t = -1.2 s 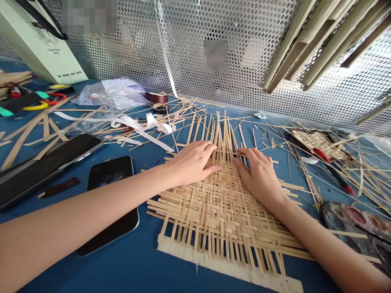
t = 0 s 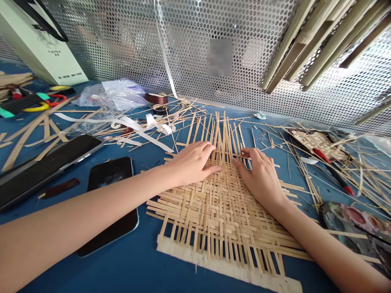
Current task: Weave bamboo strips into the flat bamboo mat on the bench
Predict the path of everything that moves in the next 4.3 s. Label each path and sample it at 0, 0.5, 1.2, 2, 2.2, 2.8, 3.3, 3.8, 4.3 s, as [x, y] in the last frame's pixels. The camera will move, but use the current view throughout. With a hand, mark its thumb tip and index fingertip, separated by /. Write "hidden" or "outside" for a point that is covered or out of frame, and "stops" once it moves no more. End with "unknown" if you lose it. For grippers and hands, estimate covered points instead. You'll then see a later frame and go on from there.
right hand: [238, 160]/[239, 153] [235, 161]/[232, 154] [233, 163]/[232, 155] [231, 162]/[236, 154] [231, 162]/[234, 155] [232, 162]/[233, 154] [232, 162]/[233, 155] [236, 161]/[238, 148] [230, 165]/[225, 157]

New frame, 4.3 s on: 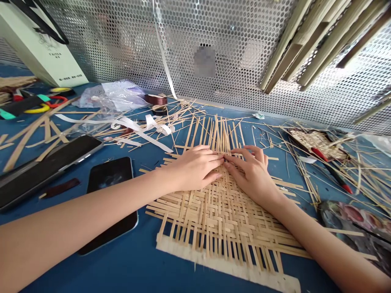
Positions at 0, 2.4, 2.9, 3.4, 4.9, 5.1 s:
left hand: [222, 175]/[228, 161] [219, 173]/[230, 159] [220, 172]/[230, 158] [221, 172]/[230, 159] [221, 174]/[230, 157] [221, 173]/[224, 147]

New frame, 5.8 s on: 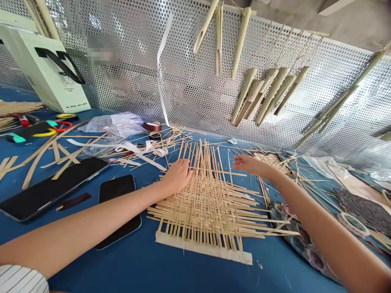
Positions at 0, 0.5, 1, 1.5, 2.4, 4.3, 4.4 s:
thin flat bamboo strip: [209, 169] [210, 172] [208, 172] [207, 168] [211, 159] hidden [224, 108]
left hand: [193, 171]/[191, 164] [193, 171]/[192, 164] [193, 171]/[191, 164] [189, 161]/[188, 155] [185, 156]/[186, 155] [184, 165]/[184, 161] [183, 163]/[181, 155]

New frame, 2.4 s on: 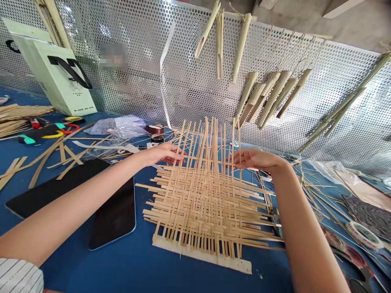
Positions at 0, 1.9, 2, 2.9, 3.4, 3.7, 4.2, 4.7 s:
thin flat bamboo strip: [210, 161] hidden [224, 110] [221, 169] [232, 146] [229, 141] [231, 137] [267, 118]
woven bamboo mat: [203, 202] [200, 209] [199, 209] [201, 212] [205, 213] [206, 213] [208, 214] [209, 215]
left hand: [185, 157]/[186, 157] [184, 167]/[184, 162] [183, 164]/[181, 157] [202, 184]/[209, 185] [226, 175]/[232, 171] [238, 169]/[235, 159] [252, 174]/[243, 168] [249, 171]/[246, 171]

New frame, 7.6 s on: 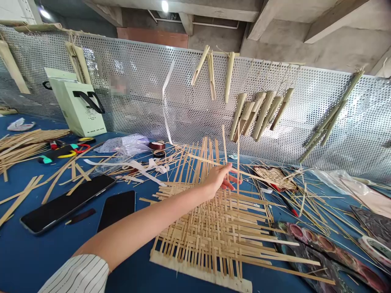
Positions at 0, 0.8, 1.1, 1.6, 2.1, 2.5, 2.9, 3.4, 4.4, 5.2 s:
thin flat bamboo strip: [229, 168] [229, 169] [229, 167] [232, 168] [224, 157] [229, 153] [229, 153] [229, 152] [228, 161] [224, 161]
left hand: [232, 163]/[238, 172] [233, 163]/[238, 172] [234, 163]/[239, 173] [239, 170]/[241, 177] [242, 180]/[241, 181] [230, 185]/[233, 173] [221, 168]/[222, 161] [220, 168]/[224, 168] [219, 172]/[228, 168] [222, 169]/[228, 166]

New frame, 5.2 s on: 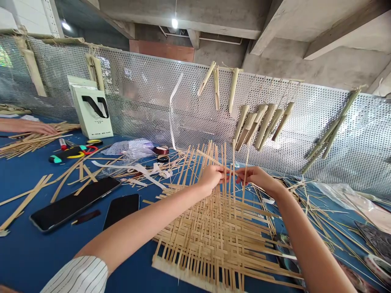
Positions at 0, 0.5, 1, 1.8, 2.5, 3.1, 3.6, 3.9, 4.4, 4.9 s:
left hand: [226, 176]/[231, 175] [226, 171]/[226, 167] [230, 175]/[228, 169] [228, 173]/[229, 173] stops
right hand: [239, 179]/[233, 177] [239, 177]/[234, 176] [248, 179]/[236, 174] [235, 181]/[234, 182] [236, 181]/[231, 179] [235, 182]/[234, 181] [234, 180]/[233, 181] [234, 181]/[233, 181] [233, 181]/[232, 182] [234, 184]/[233, 183]

